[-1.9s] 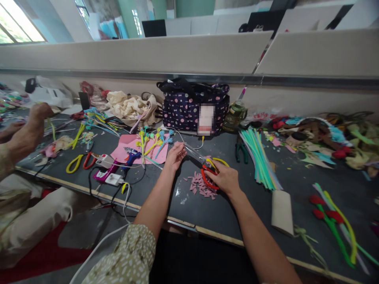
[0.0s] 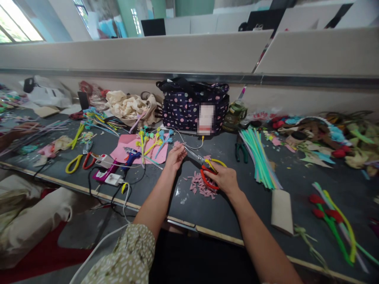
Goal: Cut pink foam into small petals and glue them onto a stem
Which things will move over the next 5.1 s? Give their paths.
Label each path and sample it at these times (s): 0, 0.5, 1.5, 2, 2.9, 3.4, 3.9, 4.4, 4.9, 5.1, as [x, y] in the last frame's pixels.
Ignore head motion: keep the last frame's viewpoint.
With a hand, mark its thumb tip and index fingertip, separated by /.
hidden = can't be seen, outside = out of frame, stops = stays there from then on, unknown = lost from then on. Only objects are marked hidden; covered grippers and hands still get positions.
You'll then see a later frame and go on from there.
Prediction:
scissors with red and yellow handles: [203, 164] [205, 162] [207, 161] [217, 157] stops
left hand: [185, 147]/[182, 145] [184, 146]/[182, 144] [179, 144]/[177, 143] [197, 156]/[195, 150] [187, 141]/[187, 142] [178, 145]/[179, 143] [192, 147]/[194, 149] [192, 145]/[195, 144] [201, 154]/[203, 152] [190, 154]/[189, 155]
right hand: [206, 171]/[207, 161] [207, 169]/[211, 159] [209, 169]/[214, 161] [216, 162]/[223, 156] stops

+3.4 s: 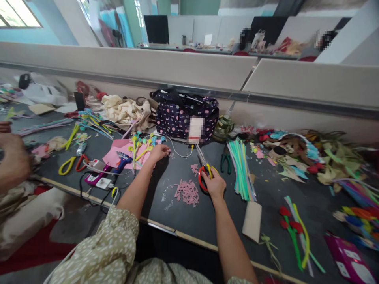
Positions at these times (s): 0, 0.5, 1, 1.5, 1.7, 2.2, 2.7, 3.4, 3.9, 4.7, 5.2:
left hand: [168, 153]/[170, 151] [181, 156]/[183, 158] [182, 154]/[184, 153] [188, 164]/[191, 161] [178, 163]/[178, 163] [181, 158]/[182, 159] [183, 154]/[184, 155] [167, 156]/[169, 154] [173, 159]/[176, 156] [158, 151]/[159, 150] [153, 151]/[148, 154]

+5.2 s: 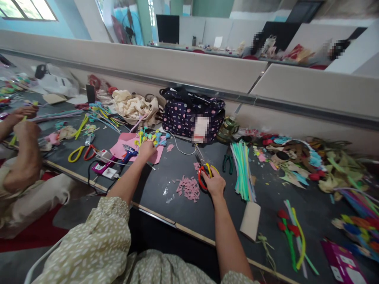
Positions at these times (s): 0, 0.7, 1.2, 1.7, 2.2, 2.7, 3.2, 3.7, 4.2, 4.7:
scissors with red and yellow handles: [204, 165] [203, 164] [204, 164] [204, 164] [213, 169] stops
left hand: [158, 146]/[153, 149] [165, 152]/[171, 146] [171, 147]/[173, 149] [174, 149]/[175, 149] [170, 145]/[171, 145] [160, 149]/[163, 146] [157, 146]/[160, 143] stops
right hand: [202, 171]/[209, 166] [202, 171]/[209, 166] [203, 171]/[209, 166] [203, 171]/[210, 166] [210, 173]/[217, 173] [181, 157]/[183, 155] [171, 147]/[172, 149] [172, 147]/[173, 148] [167, 149]/[169, 150] [169, 149]/[170, 150]

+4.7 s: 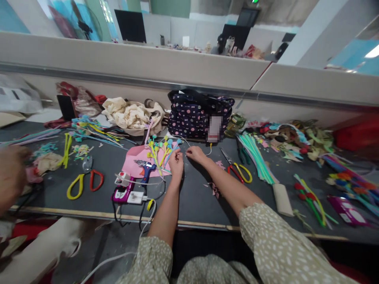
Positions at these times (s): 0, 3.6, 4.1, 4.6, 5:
right hand: [188, 154]/[187, 154] [196, 156]/[195, 156] [192, 157]/[191, 158] [191, 155]/[191, 156] [186, 155]/[188, 154]

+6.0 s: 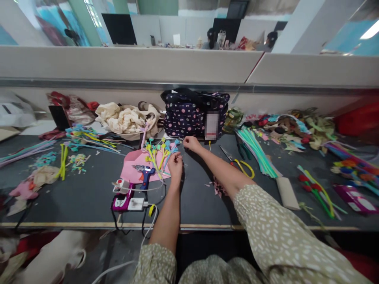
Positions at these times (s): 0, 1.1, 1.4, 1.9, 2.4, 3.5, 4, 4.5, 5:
right hand: [185, 144]/[184, 144] [186, 149]/[185, 147] [185, 152]/[184, 155] [184, 150]/[182, 150] [188, 157]/[187, 158] [188, 155]/[188, 156] [181, 156]/[182, 156] [189, 155]/[188, 155] [189, 161]/[189, 161]

